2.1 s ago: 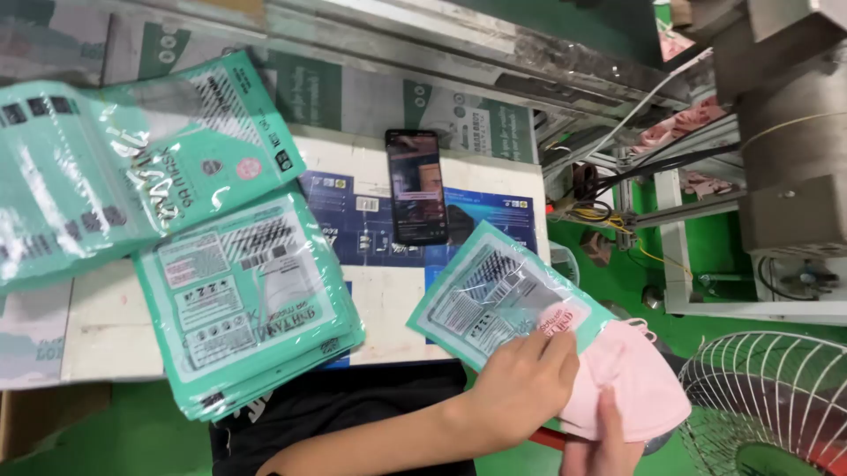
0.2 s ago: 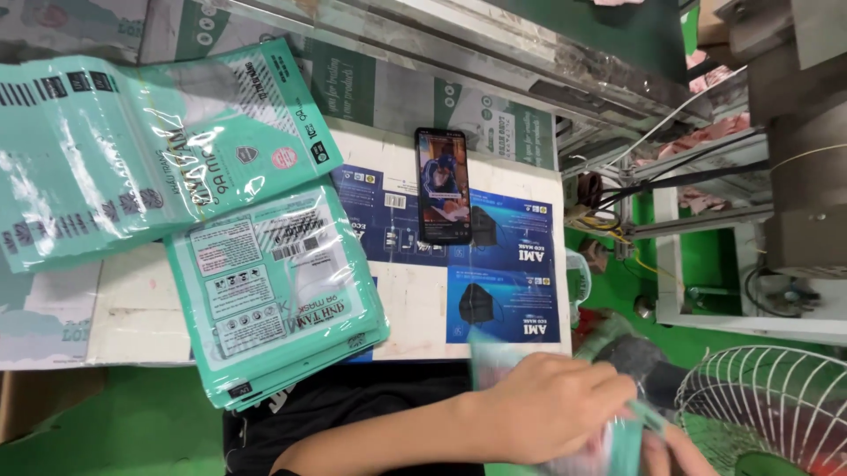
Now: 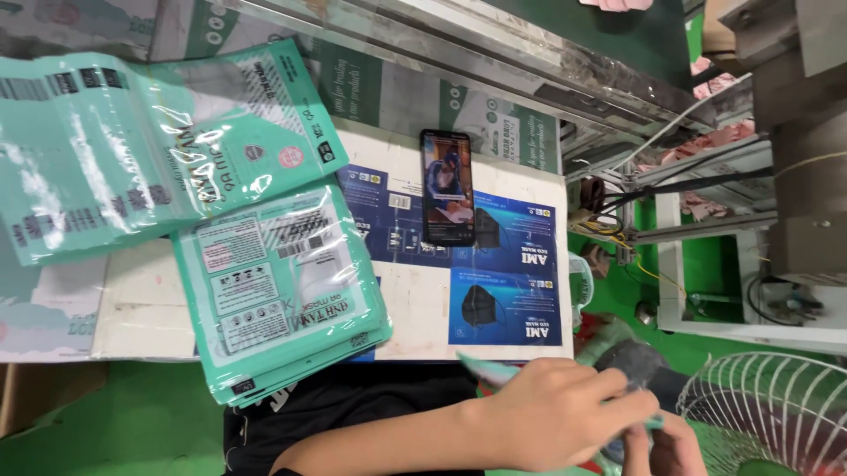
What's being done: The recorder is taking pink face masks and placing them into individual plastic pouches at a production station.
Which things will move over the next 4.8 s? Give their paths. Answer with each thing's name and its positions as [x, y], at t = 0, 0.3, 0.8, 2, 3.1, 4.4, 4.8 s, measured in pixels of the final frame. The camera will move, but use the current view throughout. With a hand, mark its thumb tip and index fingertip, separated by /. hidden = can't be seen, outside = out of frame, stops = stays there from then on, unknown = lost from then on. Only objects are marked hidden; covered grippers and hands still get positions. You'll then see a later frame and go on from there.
teal plastic pouch: [556, 397] [539, 391] [510, 385] outside hidden hidden hidden
stack of pink face masks: hidden hidden hidden outside outside [500, 288] [496, 289]
left hand: [609, 432]/[641, 405] [624, 441]/[620, 435] [624, 425]/[606, 429] outside [31, 204]/[7, 179] [514, 338]/[517, 277] [491, 327]/[499, 273]
right hand: [634, 426]/[643, 412] [635, 426]/[655, 425] [622, 424]/[635, 422] [297, 20]/outside outside [483, 302]/[503, 262] [476, 316]/[495, 276]

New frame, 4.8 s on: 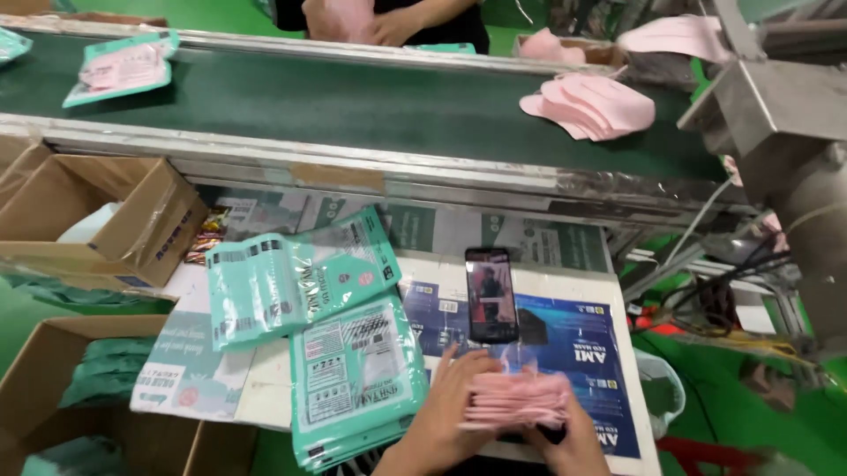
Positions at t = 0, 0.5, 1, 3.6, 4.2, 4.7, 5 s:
teal plastic pouch: [355, 373] [355, 373] [355, 373] [551, 382] [576, 409] [554, 439] [614, 445]
stack of pink face masks: [516, 399] [527, 406] [521, 410] hidden hidden outside outside
left hand: [501, 432]/[493, 376] [516, 438]/[503, 356] [515, 427]/[489, 344] [540, 433]/[555, 390] [603, 475]/[607, 427] outside outside

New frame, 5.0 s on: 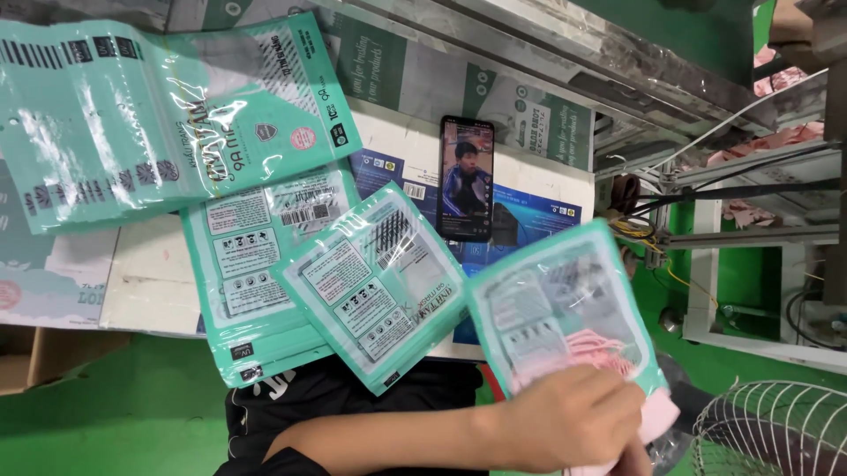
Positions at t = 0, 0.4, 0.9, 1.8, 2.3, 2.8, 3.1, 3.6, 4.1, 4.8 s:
teal plastic pouch: [562, 328] [593, 359] [570, 378] [529, 383] [525, 381] [522, 387] [520, 385] [506, 374] [512, 371] [555, 413]
stack of pink face masks: [609, 394] [599, 366] [550, 364] [509, 374] [509, 374] [503, 381] [500, 378] [471, 360] [466, 353] hidden
left hand: [613, 433]/[607, 418] [628, 458]/[615, 444] [643, 470]/[661, 456] [628, 442]/[606, 438] [612, 425]/[603, 431] [628, 437]/[608, 443] [620, 435]/[598, 438] [614, 404]/[607, 417] [614, 412]/[603, 398] [642, 436]/[634, 419]
right hand: [593, 419]/[606, 420] [529, 348]/[528, 325] [757, 460]/[744, 426] unknown

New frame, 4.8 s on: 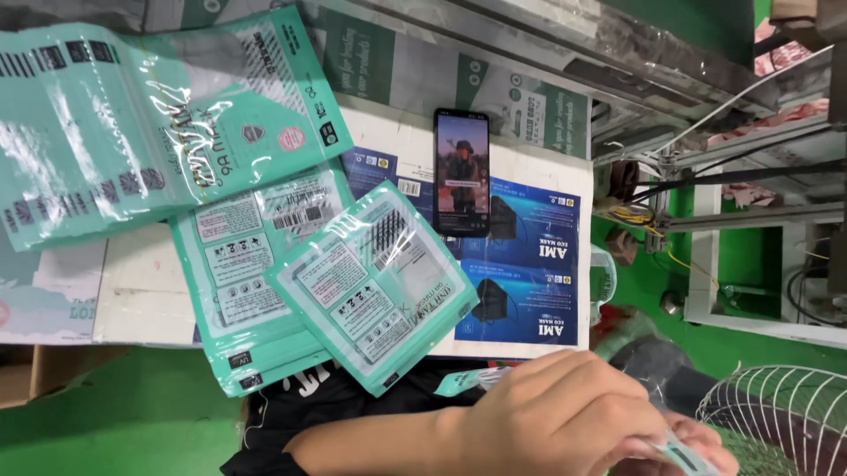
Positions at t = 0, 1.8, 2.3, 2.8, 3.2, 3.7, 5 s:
stack of pink face masks: hidden hidden hidden hidden [618, 289] [623, 299] [586, 325]
left hand: [656, 440]/[648, 424] [566, 413]/[555, 417] [621, 385]/[620, 384] [602, 397]/[609, 378] [621, 405]/[590, 292] [595, 349]/[600, 292] [556, 344]/[588, 270]

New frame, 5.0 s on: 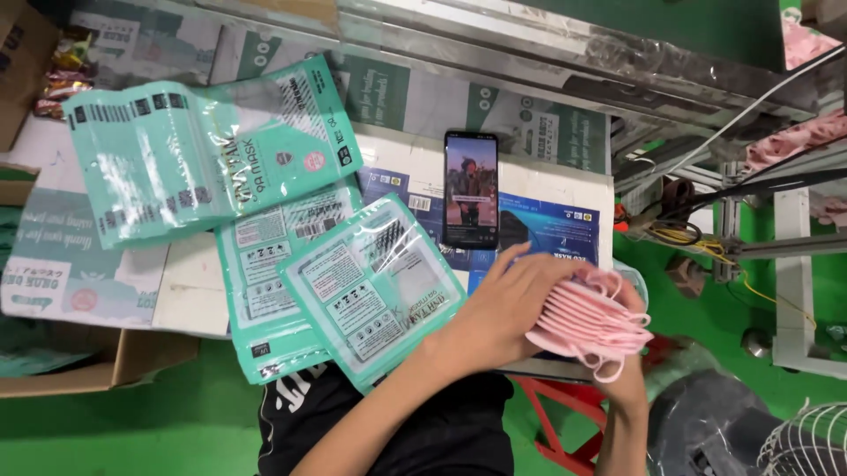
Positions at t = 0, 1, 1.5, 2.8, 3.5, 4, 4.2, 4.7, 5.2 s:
teal plastic pouch: [373, 288] [379, 287] [401, 297] [322, 388] [353, 385] [377, 381] [391, 386] [484, 431] [513, 404]
stack of pink face masks: [590, 321] [615, 337] [512, 475] [477, 364] [433, 417] [378, 389] [376, 378] [419, 384] [476, 393]
left hand: [551, 337]/[571, 256] [430, 361]/[442, 317] [427, 368]/[440, 331] [402, 399]/[396, 369] [426, 429]/[428, 405] [427, 440]/[432, 416] [438, 447]/[443, 428] outside/[550, 464] [584, 444]/[590, 441]
right hand: [568, 333]/[593, 295] [616, 356]/[628, 325] [541, 457]/[517, 418] [473, 384]/[485, 340] [450, 416]/[456, 376] [437, 416]/[439, 367] [417, 417]/[431, 386] [576, 453]/[572, 427] [620, 453]/[643, 423]

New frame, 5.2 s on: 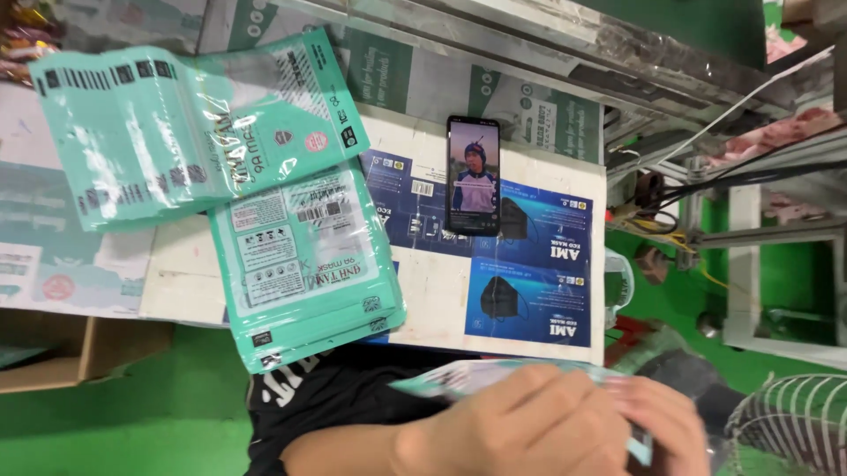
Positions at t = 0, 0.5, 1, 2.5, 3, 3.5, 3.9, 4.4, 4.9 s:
teal plastic pouch: [516, 387] [488, 349] [512, 381] hidden hidden hidden hidden hidden hidden
stack of pink face masks: [476, 377] [444, 335] [468, 370] hidden hidden hidden hidden hidden hidden
stack of pink face masks: hidden hidden hidden hidden hidden hidden [565, 238] [602, 271] [570, 276]
left hand: [596, 423]/[603, 419] [527, 365]/[530, 361] [539, 383]/[553, 381] [542, 309]/[559, 287] [530, 299]/[550, 283] [536, 276]/[553, 238] [562, 296]/[548, 244] [568, 306]/[581, 253] [549, 306]/[535, 225]
right hand: [610, 434]/[632, 405] [554, 363]/[579, 328] [621, 423]/[627, 387] unknown

